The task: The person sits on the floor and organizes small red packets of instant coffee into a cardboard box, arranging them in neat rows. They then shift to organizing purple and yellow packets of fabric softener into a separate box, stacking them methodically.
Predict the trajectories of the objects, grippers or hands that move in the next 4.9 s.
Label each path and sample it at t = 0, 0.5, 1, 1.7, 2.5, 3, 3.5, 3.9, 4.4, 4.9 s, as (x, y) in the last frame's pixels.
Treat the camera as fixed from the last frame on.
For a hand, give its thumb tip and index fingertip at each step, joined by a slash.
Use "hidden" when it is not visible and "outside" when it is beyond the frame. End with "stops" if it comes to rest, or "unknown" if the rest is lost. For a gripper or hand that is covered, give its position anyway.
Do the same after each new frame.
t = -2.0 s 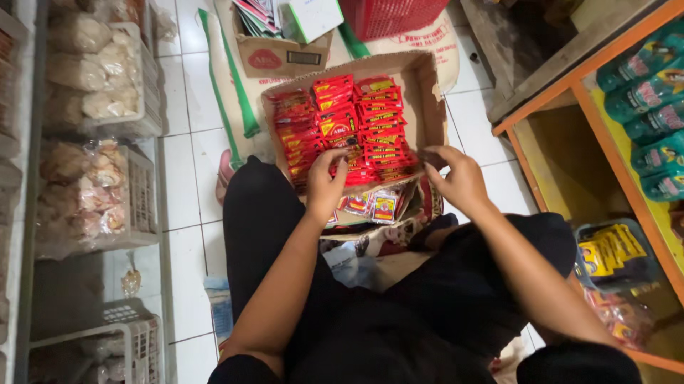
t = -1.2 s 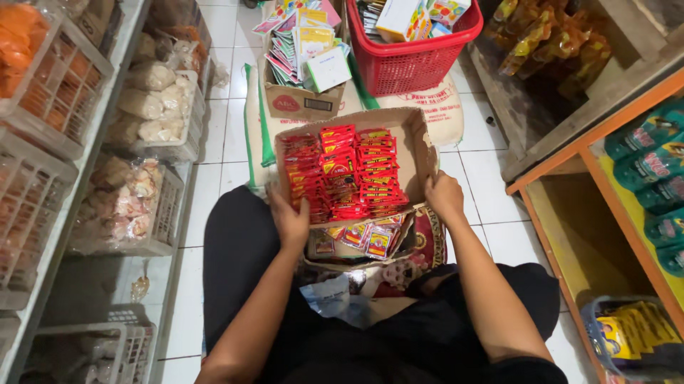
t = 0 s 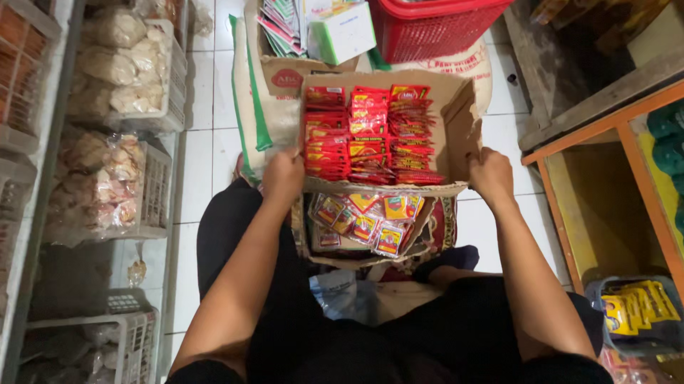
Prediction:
cardboard box of red sachets: (387, 133) (377, 131) (376, 132) (377, 137) (376, 144) (370, 141) (369, 143) (366, 142) (363, 138) (368, 135)
left hand: (297, 155)/(300, 150) (287, 153)/(287, 147) (284, 149)/(284, 144) (289, 154)/(280, 143) (285, 159)/(273, 138) (307, 142)/(280, 117) (307, 142)/(281, 119) (306, 141)/(280, 117) (304, 138)/(279, 116) (301, 146)/(279, 122)
right hand: (471, 154)/(475, 165) (457, 163)/(464, 174) (447, 169)/(462, 180) (409, 181)/(410, 158) (354, 124)/(355, 101) (354, 138)/(350, 127) (363, 107)/(358, 89) (355, 121)/(352, 108) (373, 162)/(363, 140) (425, 188)/(423, 167)

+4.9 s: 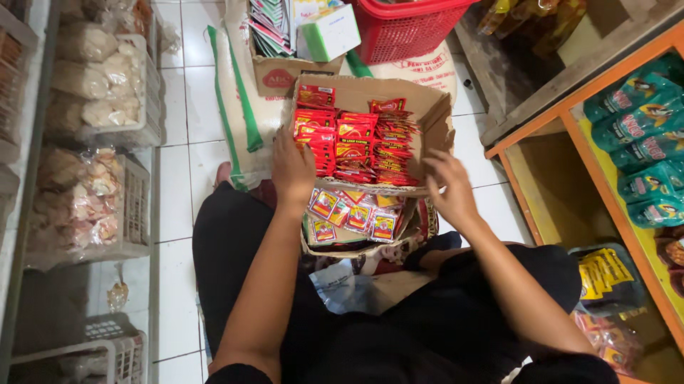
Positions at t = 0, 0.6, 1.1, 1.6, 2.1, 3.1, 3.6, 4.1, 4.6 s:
cardboard box of red sachets: (370, 133) (370, 134) (372, 135) (367, 123) (366, 122) (374, 120) stops
left hand: (307, 147)/(284, 126) (308, 151)/(282, 130) (305, 149)/(286, 125) (309, 150)/(289, 128) (310, 145)/(292, 122) (333, 169)/(314, 142) (322, 160)/(301, 141) (307, 153)/(294, 142) (305, 152)/(312, 142)
right hand: (430, 178)/(427, 159) (348, 144)/(357, 114) (448, 171)/(464, 168) (445, 147)/(435, 154) (442, 139)/(433, 150) (426, 184)/(427, 185) (446, 178)/(453, 187) (450, 116)/(432, 127) (439, 135)/(427, 140)

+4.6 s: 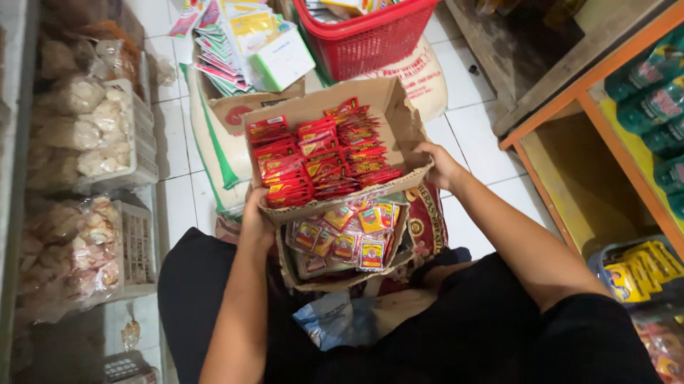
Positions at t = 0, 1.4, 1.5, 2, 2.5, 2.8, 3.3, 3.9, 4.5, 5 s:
cardboard box of red sachets: (335, 147) (534, 165) (521, 179) (467, 190) (469, 194) (470, 193) (422, 207) (412, 202) stops
small box of yellow and red sachets: (342, 239) (342, 239) (342, 239) (342, 239) (342, 239) (342, 239) (342, 239) (300, 236) (310, 221) (314, 225)
large cardboard box of purple sachets: (342, 277) (342, 277) (342, 277) (342, 277) (348, 243) (351, 249) (304, 256) (282, 224) stops
left hand: (265, 189)/(275, 176) (456, 202)/(442, 182) (450, 216)/(440, 199) (457, 236)/(441, 212) (294, 218)/(292, 219) (291, 225)/(282, 234) (236, 237)/(232, 234) (253, 226)/(238, 213) (251, 236)/(242, 226) (242, 233)/(227, 226)
right hand: (415, 148)/(404, 153) (616, 190)/(606, 177) (592, 197)/(581, 191) (527, 191)/(517, 182) (520, 199)/(517, 183) (518, 196)/(514, 180) (473, 202)/(475, 190) (502, 187)/(502, 172) (336, 237)/(343, 240) (347, 240)/(348, 244)

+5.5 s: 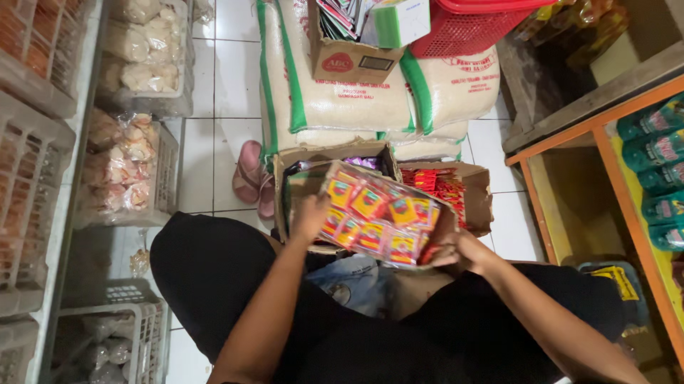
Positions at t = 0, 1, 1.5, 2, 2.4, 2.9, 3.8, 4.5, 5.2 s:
small box of yellow and red sachets: (383, 218) (404, 221) (403, 220) (407, 218) (409, 219) (408, 219) (477, 199) (464, 198) (454, 202)
green and brown Kara carton: (305, 187) (305, 187) (305, 187) (305, 187) (305, 187) (305, 187) (305, 187) (305, 187) (343, 201)
single yellow and red sachet: hidden (296, 222) (296, 222) (296, 222) (296, 222) (296, 222) (296, 222) (296, 222) (311, 222)
left hand: (328, 197)/(323, 206) (357, 223)/(349, 222) (353, 218)/(347, 218) (356, 216)/(351, 217) (356, 216)/(351, 216) (357, 216)/(350, 215) (428, 205)/(423, 209) (442, 222)/(442, 215) (320, 207)/(314, 203)
right hand: (444, 240)/(439, 244) (460, 220)/(462, 210) (428, 227)/(426, 203) (389, 231)/(387, 203) (399, 238)/(400, 207) (453, 209)/(475, 184) (533, 198)/(533, 204) (493, 195)/(486, 194) (374, 189)/(384, 186)

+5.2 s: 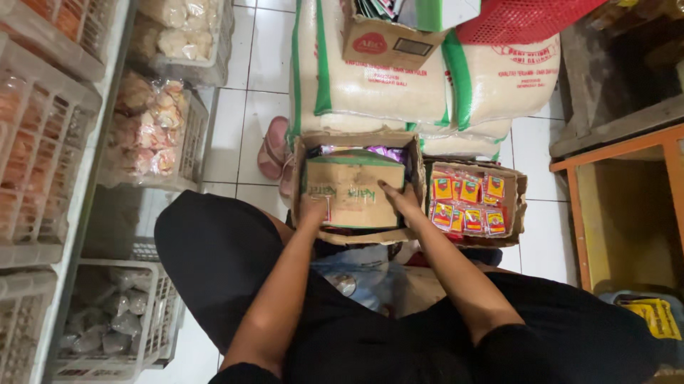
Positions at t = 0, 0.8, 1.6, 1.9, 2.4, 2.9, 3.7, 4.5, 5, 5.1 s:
green and brown Kara carton: (354, 192) (354, 189) (447, 139) (425, 159) (356, 194) (344, 192) (344, 192) (344, 192) (400, 167) (439, 161)
single yellow and red sachet: (317, 209) (312, 207) (312, 186) (305, 171) (304, 181) (387, 223) (456, 179) hidden hidden hidden
left hand: (325, 197)/(320, 192) (325, 208)/(311, 194) (306, 176)/(307, 169) (289, 168)/(295, 161) (293, 171)/(288, 159) (379, 217)/(377, 217) (385, 196)/(378, 189) (366, 167)/(356, 165) (342, 156)/(330, 131) (338, 155)/(325, 132)
right hand: (382, 185)/(394, 183) (385, 188)/(393, 179) (485, 174)/(497, 155) (456, 202)/(494, 168) (409, 237)/(392, 209) (396, 221)/(395, 217) (479, 187)/(480, 183) (410, 199)/(422, 196) (468, 208)/(473, 200) (490, 212)/(497, 207)

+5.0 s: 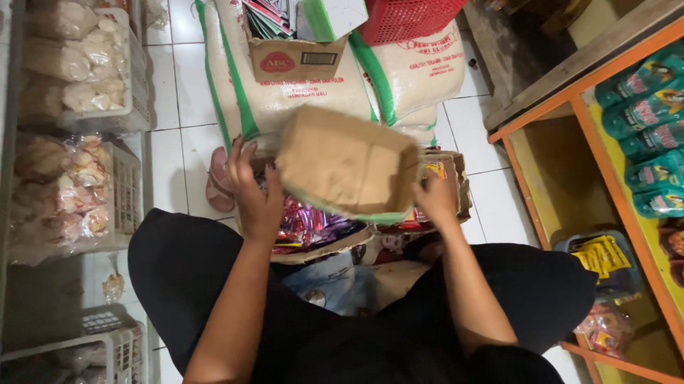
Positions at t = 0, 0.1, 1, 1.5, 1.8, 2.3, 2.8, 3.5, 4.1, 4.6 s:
green and brown Kara carton: (347, 163) (383, 149) (425, 156) (428, 162) stops
bunch of pink fabric softener sachets: (294, 213) (294, 213) (294, 213) (294, 213) (267, 185) (267, 186) (298, 165) (371, 201) (374, 199) (390, 196)
left hand: (272, 167)/(254, 146) (268, 167)/(250, 148) (273, 165)/(263, 153) (305, 189)/(295, 181) (306, 222)/(295, 212) (326, 232)/(315, 228) (351, 196)/(340, 193) (358, 227)/(341, 194) (358, 198)/(366, 195) (338, 179)/(369, 186)
right hand: (416, 187)/(419, 178) (438, 186)/(443, 179) (428, 200)/(427, 201) (382, 194)/(383, 187) (302, 218)/(286, 185) (288, 187)/(269, 177) (347, 167)/(333, 153) (375, 218)/(368, 202) (375, 200)/(370, 186) (399, 180)/(389, 174)

